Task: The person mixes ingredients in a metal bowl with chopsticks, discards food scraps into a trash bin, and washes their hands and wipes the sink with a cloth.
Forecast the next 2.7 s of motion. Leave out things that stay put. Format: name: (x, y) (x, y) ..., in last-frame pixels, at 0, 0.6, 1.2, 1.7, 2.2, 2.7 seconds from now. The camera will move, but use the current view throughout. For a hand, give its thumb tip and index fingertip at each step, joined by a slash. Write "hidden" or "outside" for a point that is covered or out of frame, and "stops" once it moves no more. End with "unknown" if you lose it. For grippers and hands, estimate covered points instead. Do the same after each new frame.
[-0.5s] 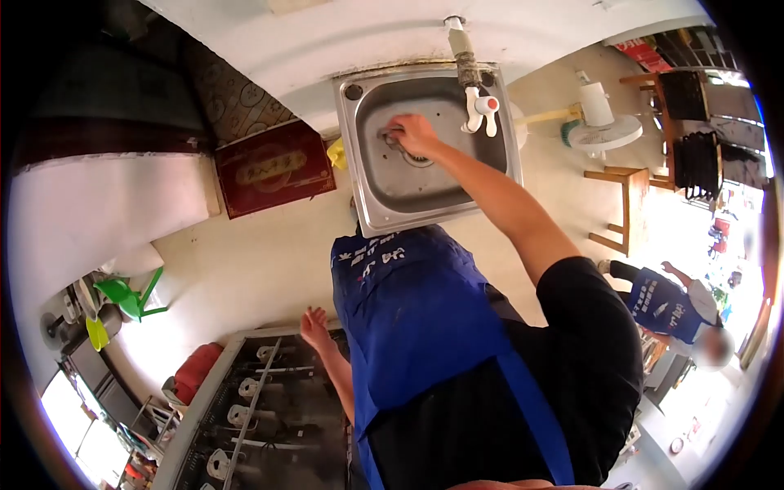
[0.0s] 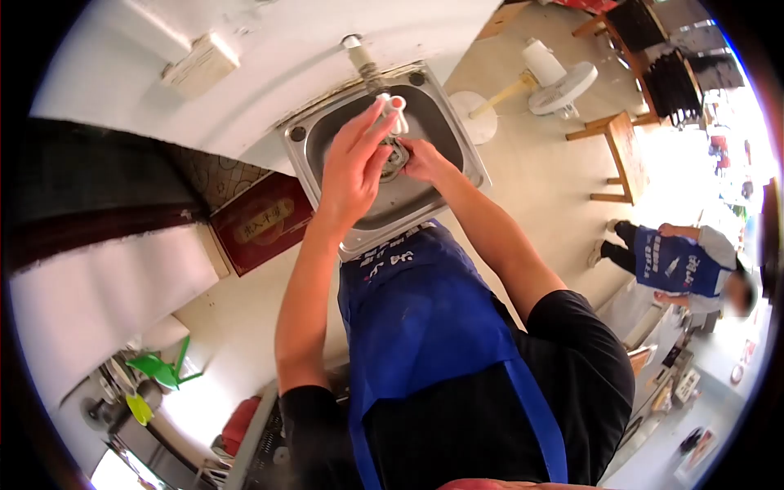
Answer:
small gray cloth: (396, 158) (391, 145) (392, 158) (379, 145) (372, 159) (374, 156)
left hand: (383, 148)/(394, 119) (399, 122)/(409, 111) (416, 121)/(414, 111) (357, 146)/(356, 146) (374, 166)/(369, 165) (382, 166)/(377, 167)
right hand: (399, 137)/(387, 139) (400, 133)/(390, 136) (395, 139)/(386, 143) (396, 131)/(381, 130) (381, 142)/(382, 145) (388, 147)/(387, 149)

